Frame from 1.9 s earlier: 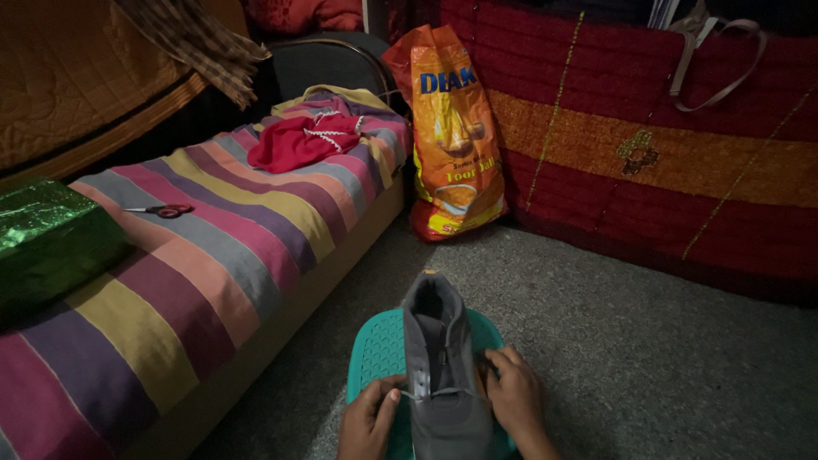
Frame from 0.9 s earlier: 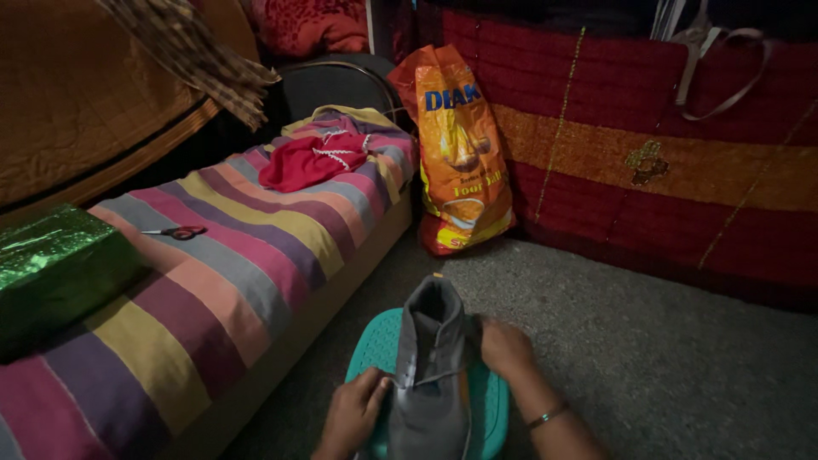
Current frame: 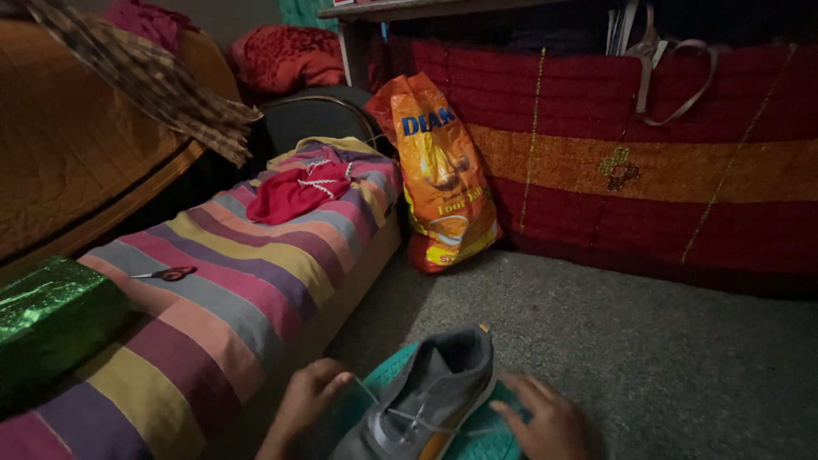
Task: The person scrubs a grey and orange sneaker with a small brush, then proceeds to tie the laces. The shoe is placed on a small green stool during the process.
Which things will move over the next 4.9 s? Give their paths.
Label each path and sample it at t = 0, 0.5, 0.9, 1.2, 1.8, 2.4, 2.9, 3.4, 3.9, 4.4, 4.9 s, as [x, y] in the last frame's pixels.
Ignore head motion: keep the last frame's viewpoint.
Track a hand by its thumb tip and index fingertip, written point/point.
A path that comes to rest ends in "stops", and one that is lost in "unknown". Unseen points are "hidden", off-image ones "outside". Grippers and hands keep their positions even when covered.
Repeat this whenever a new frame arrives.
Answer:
grey and orange sneaker: [417, 406] [424, 401] [420, 402] [420, 402] [420, 402] [420, 402] [420, 402] [420, 402] [420, 402] [420, 402] [414, 426]
grey shoelace: [409, 418] [409, 421] [432, 419] [422, 416] [431, 420] [408, 372] stops
small green plastic stool: [432, 417] [432, 417] [432, 417] [432, 417] [432, 417] [432, 417] [421, 401] [417, 379] [419, 380] [423, 402] [423, 432]
left hand: [346, 375]/[344, 379] [353, 421]/[348, 417] [369, 430]/[363, 421] [360, 420]/[352, 406] [378, 426]/[365, 407] [386, 443]/[378, 423] [389, 409]/[390, 393] [386, 381]/[388, 367] [387, 384]/[392, 372] [385, 410]/[386, 390] [391, 445]/[392, 422]
right hand: [495, 407]/[505, 376] [500, 385]/[478, 378] [477, 349]/[462, 334] [497, 386]/[492, 374] [519, 389]/[520, 365] [509, 406]/[512, 367] [487, 382]/[493, 360] [477, 359]/[484, 339] [478, 361]/[485, 343] [483, 389]/[488, 371] [475, 409]/[441, 368]

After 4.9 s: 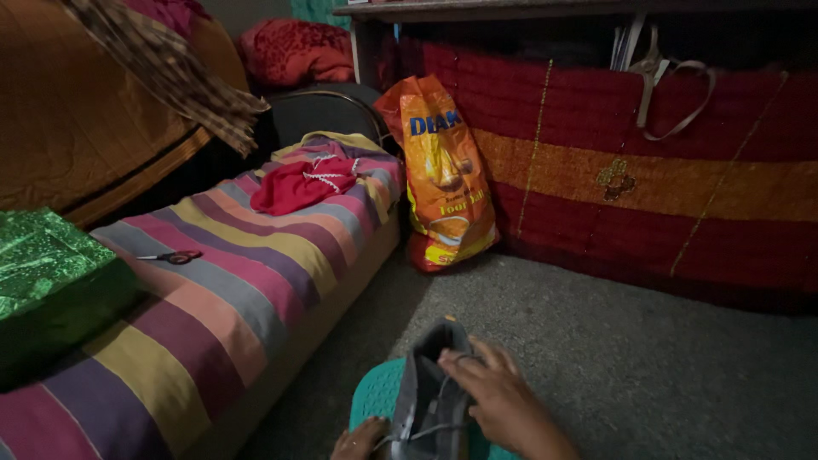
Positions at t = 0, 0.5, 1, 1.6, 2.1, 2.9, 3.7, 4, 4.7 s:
grey and orange sneaker: [432, 409] [437, 417] [439, 422] [440, 423] [447, 423] [448, 424] [435, 391] stops
grey shoelace: [424, 431] [422, 414] [419, 422] [419, 422] [424, 357] stops
left hand: [382, 438]/[384, 416] [340, 429]/[338, 421] [333, 428]/[330, 425] [334, 432]/[332, 429] [359, 444]/[347, 417] [379, 446]/[371, 418] [366, 404]/[364, 392] stops
right hand: [476, 402]/[444, 361] [477, 441]/[476, 415] [471, 443]/[473, 399] outside/[495, 453] outside [477, 448]/[479, 397] [459, 398]/[452, 367] stops

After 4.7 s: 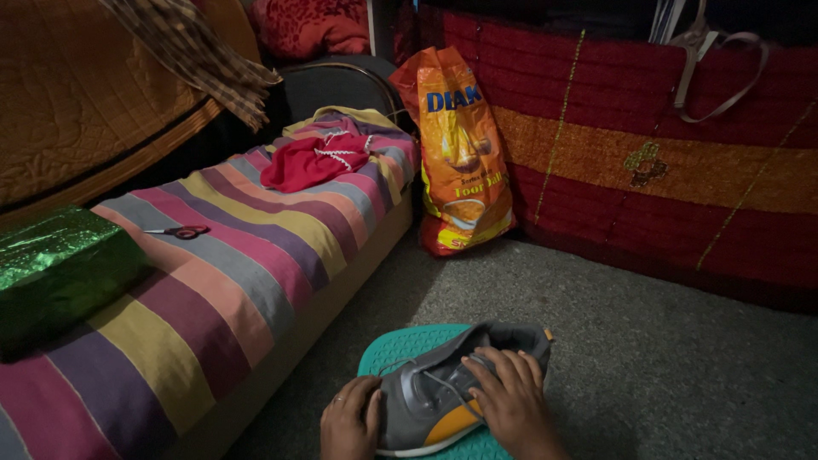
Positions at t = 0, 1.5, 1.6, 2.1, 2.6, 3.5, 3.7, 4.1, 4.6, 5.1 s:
grey and orange sneaker: [450, 388] [441, 363] stops
left hand: [375, 396]/[374, 382] [377, 365]/[373, 354] [377, 367]/[373, 355] [377, 366]/[373, 352] [379, 367]/[374, 353] [378, 367]/[373, 356] [378, 367]/[373, 356] [379, 367]/[373, 356] [379, 363]/[374, 352] [380, 371]/[374, 354]
right hand: [473, 391]/[466, 359] [462, 364]/[457, 333] [462, 365]/[457, 334] [462, 364]/[457, 335] [463, 366]/[458, 335] [464, 364]/[459, 336] [464, 366]/[458, 337] [464, 365]/[458, 336] [468, 358]/[467, 328] [479, 358]/[531, 320]

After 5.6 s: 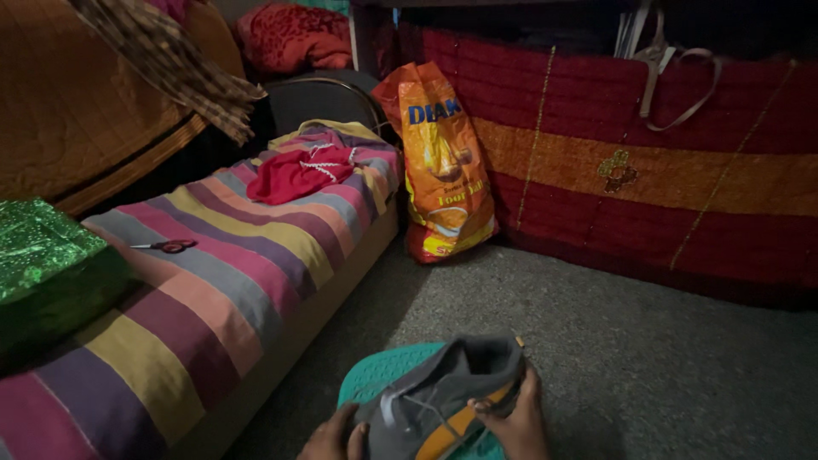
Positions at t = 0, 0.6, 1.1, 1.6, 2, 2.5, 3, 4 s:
grey shoelace: [424, 406] [424, 406] [424, 406] [424, 406] [424, 406] [424, 406] [424, 406] [409, 416]
left hand: [363, 429]/[352, 405] [372, 443]/[356, 425] [355, 432]/[348, 426] [385, 442]/[374, 417] [382, 433]/[377, 413] [374, 435]/[363, 400] [386, 438]/[378, 391] [403, 434]/[397, 431]
right hand: [469, 398]/[518, 354] [481, 415]/[538, 354] [479, 429]/[507, 376] [424, 440]/[435, 421] [422, 408]/[422, 400] [426, 425]/[431, 421] [438, 443]/[447, 438] [417, 449]/[414, 412]

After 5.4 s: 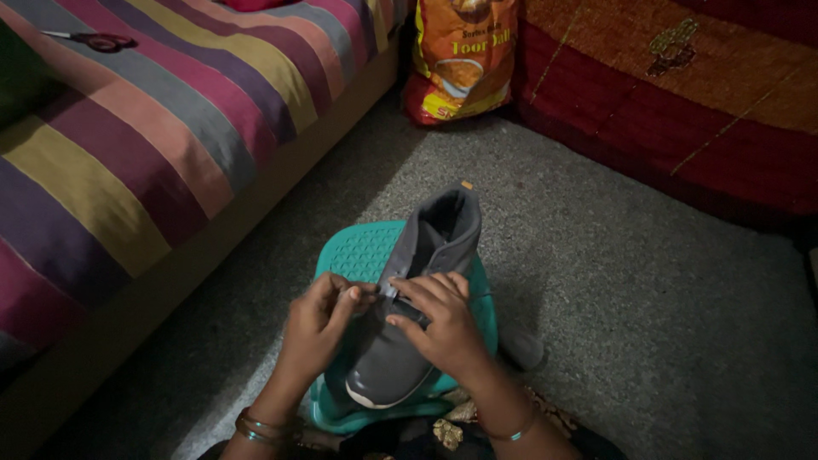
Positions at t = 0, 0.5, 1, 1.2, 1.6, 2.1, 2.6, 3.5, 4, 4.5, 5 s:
grey shoelace: [383, 295] [375, 295] [374, 292] [372, 292] [374, 287] [395, 286] [396, 290] [372, 290] [365, 286] [403, 289] [380, 297]
left hand: [355, 289]/[354, 300] [355, 293]/[354, 299] [345, 290]/[340, 296] [323, 291]/[323, 287] [306, 277]/[308, 272] [234, 262]/[235, 256] [264, 269]/[254, 257] [339, 288]/[342, 285] [265, 277]/[261, 276] [326, 287]/[316, 259] [355, 316]/[365, 313]
right hand: [390, 322]/[391, 282] [390, 323]/[390, 283] [412, 312]/[400, 278] [419, 310]/[414, 275] [415, 303]/[422, 299] [584, 228]/[578, 223] [590, 235]/[592, 213] [383, 312]/[387, 282] [406, 316]/[397, 279] [537, 238]/[529, 228] [405, 294]/[391, 293]

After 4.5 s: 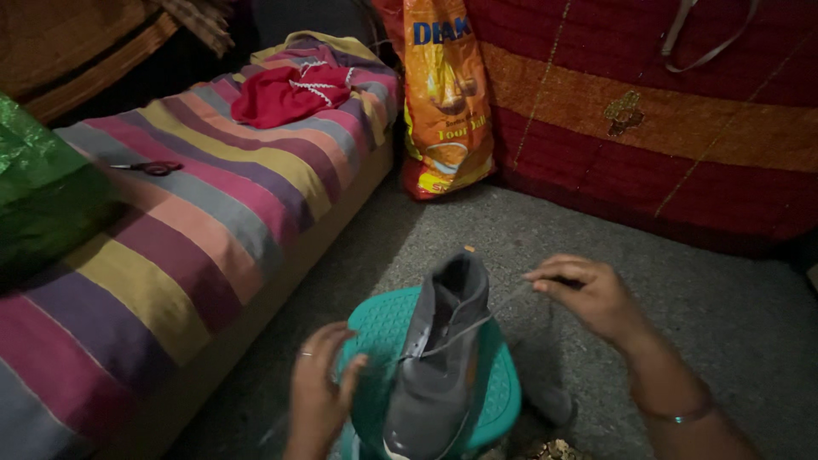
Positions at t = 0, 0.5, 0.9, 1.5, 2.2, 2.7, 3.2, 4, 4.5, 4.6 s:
grey shoelace: [428, 353] [409, 362] [378, 314] [366, 335] [387, 355] [356, 377] [408, 353] [410, 355] [424, 358] [428, 364]
left hand: [362, 357]/[351, 333] [390, 381]/[398, 378] [280, 334]/[301, 361] [293, 335]/[289, 323] [358, 369]/[364, 372] [280, 360]/[280, 349] [402, 362]/[403, 352] [409, 375]/[413, 355] [426, 359]/[418, 353] [428, 364]/[421, 354]
right hand: [537, 289]/[529, 282] [434, 351]/[422, 352] [539, 243]/[529, 241] [558, 221]/[548, 206] [436, 337]/[415, 341] [452, 373]/[426, 357] [450, 370]/[438, 363] [443, 370]/[427, 346] [452, 364]/[448, 354] [453, 362]/[451, 353]

